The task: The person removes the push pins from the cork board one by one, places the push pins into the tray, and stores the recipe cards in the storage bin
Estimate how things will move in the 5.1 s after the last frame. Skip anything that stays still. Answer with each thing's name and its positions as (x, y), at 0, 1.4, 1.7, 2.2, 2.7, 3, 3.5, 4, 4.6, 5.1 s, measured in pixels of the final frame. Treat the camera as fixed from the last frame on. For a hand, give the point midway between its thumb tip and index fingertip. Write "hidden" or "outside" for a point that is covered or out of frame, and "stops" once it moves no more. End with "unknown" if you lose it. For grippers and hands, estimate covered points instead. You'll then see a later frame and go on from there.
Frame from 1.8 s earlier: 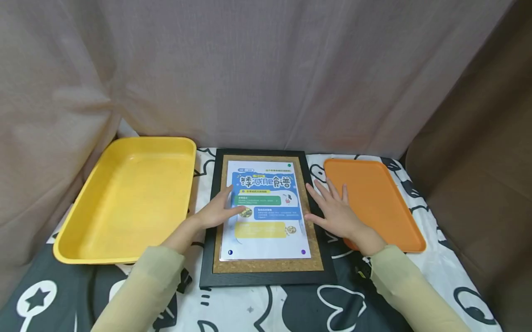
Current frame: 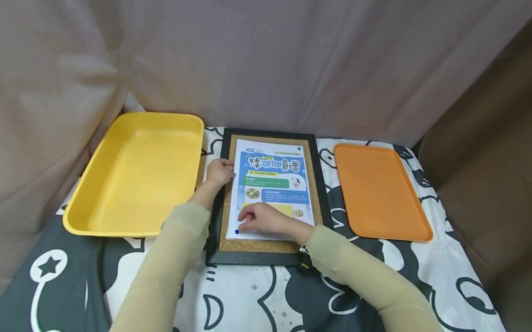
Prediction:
blue push pin: (237, 231) hidden (237, 234) (252, 221) (285, 199) (306, 189) (345, 179) (361, 188) (362, 192) (363, 193)
right hand: (248, 225) (248, 232) (249, 232) (263, 220) (295, 198) (316, 190) (353, 178) (371, 188) (373, 193) (373, 193)

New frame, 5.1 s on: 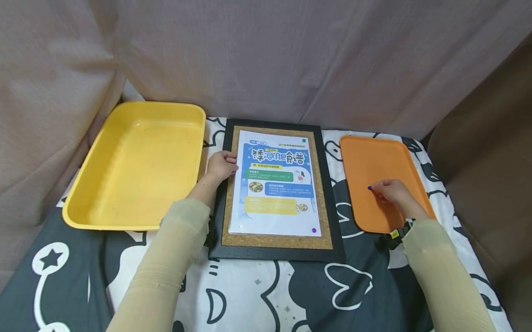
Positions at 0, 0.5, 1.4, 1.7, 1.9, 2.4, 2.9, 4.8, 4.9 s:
purple push pin: (313, 231) (313, 231) (313, 231) (313, 229) (314, 230) hidden hidden hidden (378, 201)

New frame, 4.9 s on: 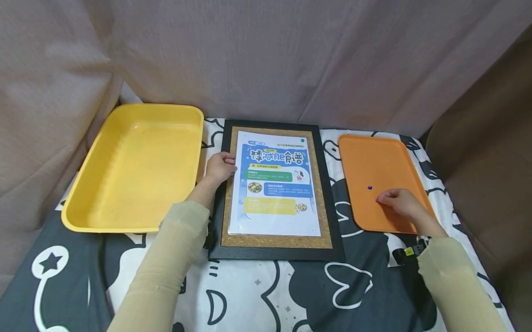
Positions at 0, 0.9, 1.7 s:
right hand: (385, 199) (385, 183) (327, 139)

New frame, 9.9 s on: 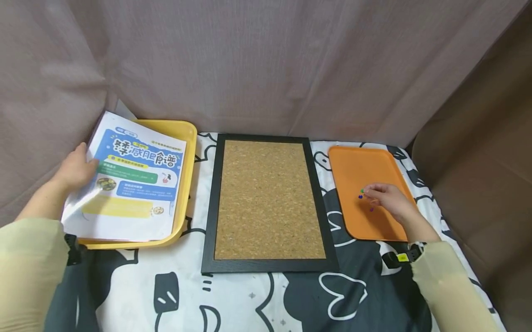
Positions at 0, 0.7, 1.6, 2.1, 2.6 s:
green push pin: (362, 191) (356, 201) (352, 208) stops
left hand: (97, 148) (118, 146) (215, 153) (222, 156) (223, 155)
right hand: (371, 190) (366, 200) (361, 207) (360, 208) (361, 200)

